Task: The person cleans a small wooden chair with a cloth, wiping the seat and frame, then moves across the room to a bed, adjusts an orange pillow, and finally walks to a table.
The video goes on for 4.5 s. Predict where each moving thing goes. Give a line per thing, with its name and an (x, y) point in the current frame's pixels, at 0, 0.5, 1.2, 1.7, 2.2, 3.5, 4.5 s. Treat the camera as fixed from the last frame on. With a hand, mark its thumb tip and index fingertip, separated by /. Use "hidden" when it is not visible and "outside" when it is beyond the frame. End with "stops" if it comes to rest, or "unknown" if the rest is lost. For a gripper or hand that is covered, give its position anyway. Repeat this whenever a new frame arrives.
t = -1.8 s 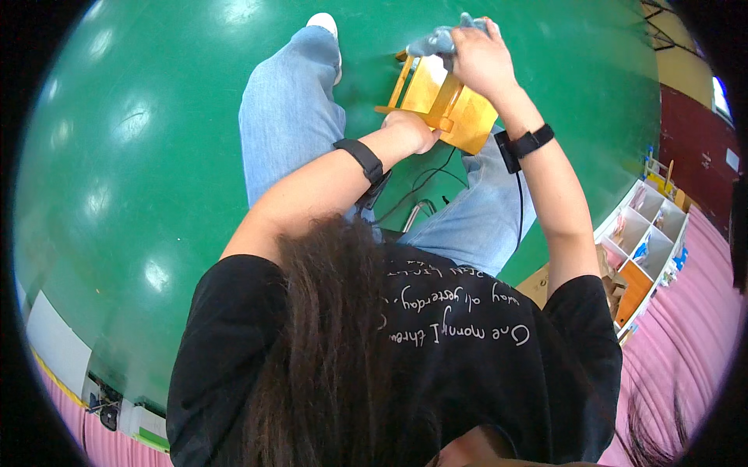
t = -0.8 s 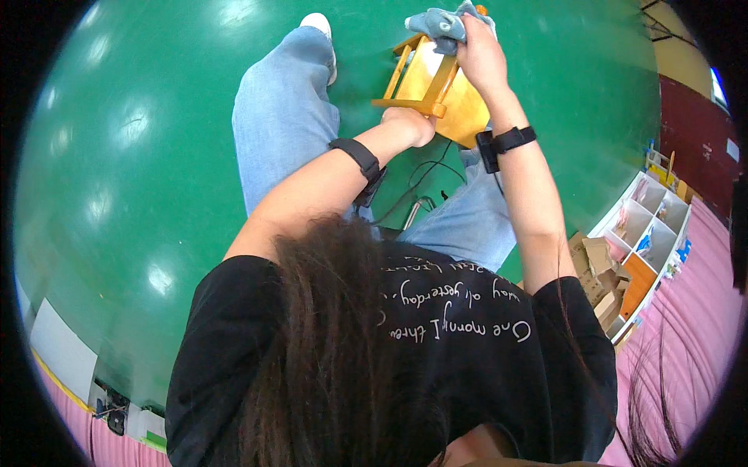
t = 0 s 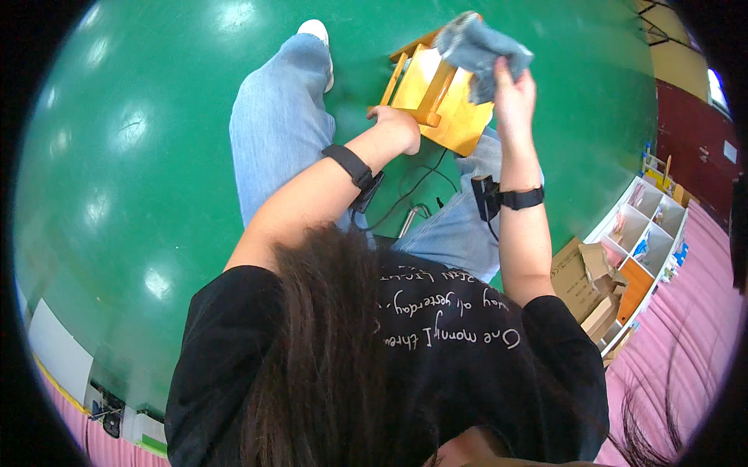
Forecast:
small yellow wooden chair: (437, 91) (437, 83) (450, 82) (450, 73) (452, 76) (441, 81) (447, 78)
blue-grey cleaning cloth: (482, 51) (463, 16) (475, 18) (452, 27) (461, 26) (448, 34) (497, 24)
left hand: (410, 141)/(397, 134) (449, 117)/(423, 99) (443, 112)/(429, 99) (442, 114)/(429, 98) (445, 114)/(432, 98) (456, 116)/(438, 86) (446, 111)/(432, 97)
right hand: (499, 57)/(499, 53) (456, 30)/(459, 6) (492, 13)/(481, 23) (461, 31)/(448, 32) (472, 31)/(454, 30) (447, 55)/(444, 50) (499, 34)/(496, 35)

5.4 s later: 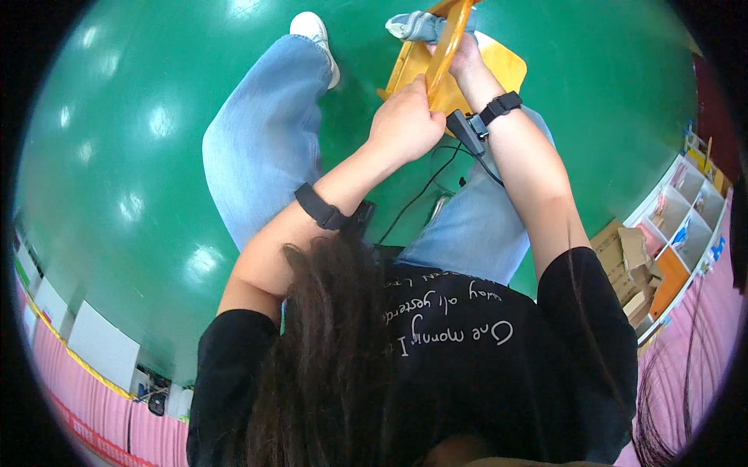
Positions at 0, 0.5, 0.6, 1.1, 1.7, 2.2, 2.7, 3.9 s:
small yellow wooden chair: (446, 72) (444, 74) (448, 69) (450, 69) (473, 46) (486, 54) (489, 55) (489, 94)
blue-grey cleaning cloth: (423, 26) (426, 22) (428, 21) (440, 28) (431, 50) (427, 61) (441, 54) (453, 72)
left hand: (433, 113)/(421, 85) (424, 102)/(413, 81) (424, 99)/(413, 76) (420, 91)/(411, 68) (424, 48)/(417, 40) (436, 49)/(430, 44) (439, 49)/(432, 44) (447, 53)/(447, 50)
right hand: (449, 22)/(434, 14) (457, 25)/(450, 17) (458, 22)/(451, 13) (454, 22)/(450, 15) (426, 57)/(422, 50) (432, 74)/(426, 59) (434, 54)/(428, 52) (443, 90)/(462, 80)

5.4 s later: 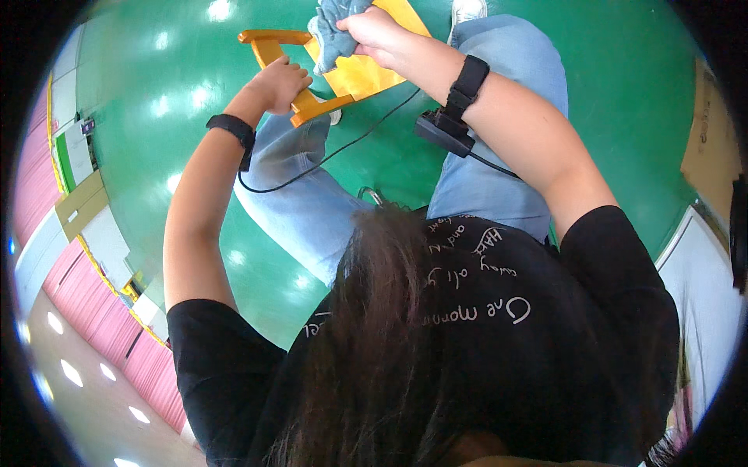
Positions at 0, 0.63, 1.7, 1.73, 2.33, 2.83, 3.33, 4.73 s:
small yellow wooden chair: (339, 65) (328, 69) (306, 56) (303, 55) (293, 90) (290, 91) (290, 86) (298, 59)
blue-grey cleaning cloth: (334, 28) (343, 29) (258, 85) (260, 89) (297, 81) (322, 59) (341, 46) (382, 17)
left hand: (288, 96)/(301, 87) (279, 87)/(288, 86) (297, 90)/(289, 75) (296, 91)/(288, 75) (294, 116)/(292, 111) (294, 117)/(292, 111) (293, 123)/(290, 116) (293, 125)/(291, 121)
right hand: (333, 26)/(330, 20) (346, 17)/(341, 17) (300, 82)/(258, 70) (300, 84)/(257, 73) (323, 82)/(296, 69) (338, 70)/(326, 52) (357, 56)/(352, 43) (360, 48)/(361, 46)

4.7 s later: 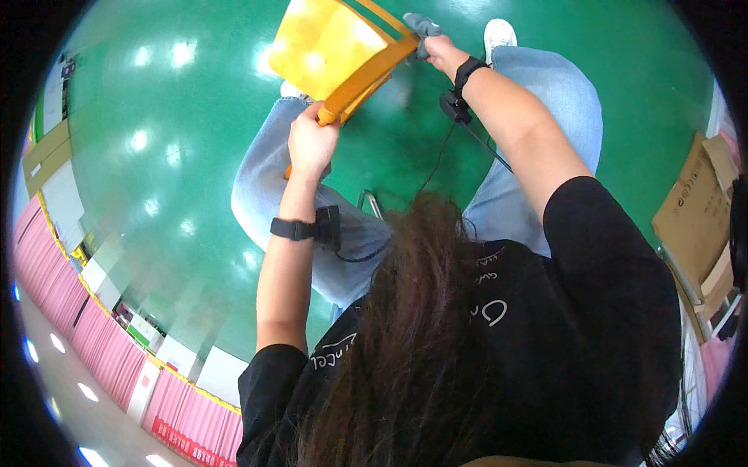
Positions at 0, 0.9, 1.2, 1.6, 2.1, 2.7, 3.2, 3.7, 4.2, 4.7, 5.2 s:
small yellow wooden chair: (337, 58) (298, 87) (303, 91) (315, 90) (358, 74) (357, 78) (352, 94) (344, 111) (340, 107) (347, 100) (347, 97)
blue-grey cleaning cloth: (421, 30) (321, 124) (363, 82) (405, 41) (410, 41) (406, 40) (411, 48) (406, 56) (391, 23) (348, 69) (368, 107)
left hand: (315, 138)/(312, 131) (337, 127)/(341, 113) (344, 129)/(345, 114) (353, 137)/(353, 121) (367, 132)/(372, 117) (339, 119)/(342, 113) (322, 137)/(326, 136) (283, 103)/(252, 92) (304, 99)/(276, 89) (302, 104)/(278, 94) (299, 102)/(277, 93)
right hand: (389, 58)/(388, 54) (350, 136)/(331, 112) (378, 90)/(371, 78) (413, 44)/(408, 29) (417, 51)/(417, 38) (411, 41)/(407, 26) (411, 45)/(406, 41) (402, 53)/(402, 49) (385, 41)/(393, 14) (358, 91)/(336, 78) (381, 132)/(353, 123)

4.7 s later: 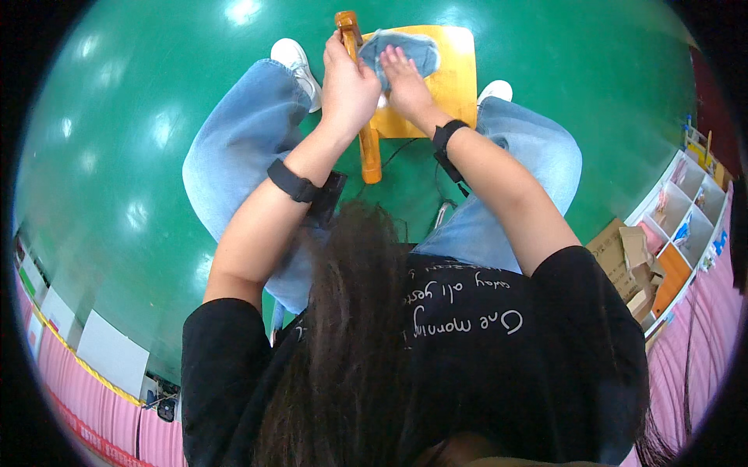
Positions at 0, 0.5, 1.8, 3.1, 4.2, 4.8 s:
blue-grey cleaning cloth: (401, 54) (395, 100) (422, 85) (476, 62) (461, 126) (401, 130)
left hand: (361, 61)/(342, 34) (359, 57)/(342, 32) (365, 53)/(347, 25) (359, 65)/(338, 39) (354, 54)/(338, 29) (347, 47)/(330, 25)
right hand: (395, 80)/(384, 54) (391, 130)/(371, 107) (412, 111)/(416, 80) (473, 70)/(476, 64) (464, 121)/(460, 113) (396, 120)/(389, 114)

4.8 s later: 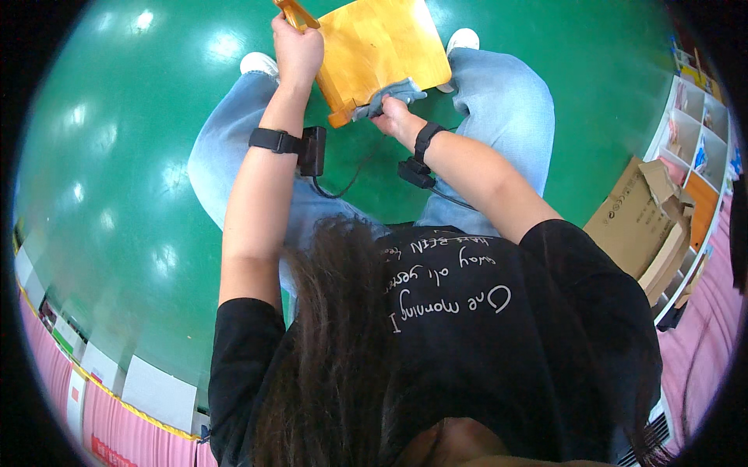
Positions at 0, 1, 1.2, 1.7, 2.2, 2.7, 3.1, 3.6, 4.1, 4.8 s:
small yellow wooden chair: (368, 56) (369, 46) (381, 39) (401, 34) (396, 44) (390, 43) (386, 42) (375, 43) (365, 42) (357, 47)
blue-grey cleaning cloth: (390, 98) (452, 30) (481, 19) (502, 12) (432, 16) (449, 49) (448, 68) (448, 2) (425, 8) outside
left hand: (309, 25)/(289, 11) outside outside (359, 90)/(382, 68) (361, 108)/(397, 84) (359, 102)/(389, 78) (358, 101)/(388, 80) (363, 110)/(395, 90) (365, 109)/(395, 90) (365, 114)/(394, 99)
right hand: (383, 90)/(375, 87) (466, 28)/(459, 20) (494, 18)/(486, 11) (499, 12)/(499, 10) (446, 45)/(453, 22) (457, 69)/(455, 50) (453, 79)/(450, 64) (459, 32)/(460, 8) (457, 31)/(435, 0) (471, 14)/outside

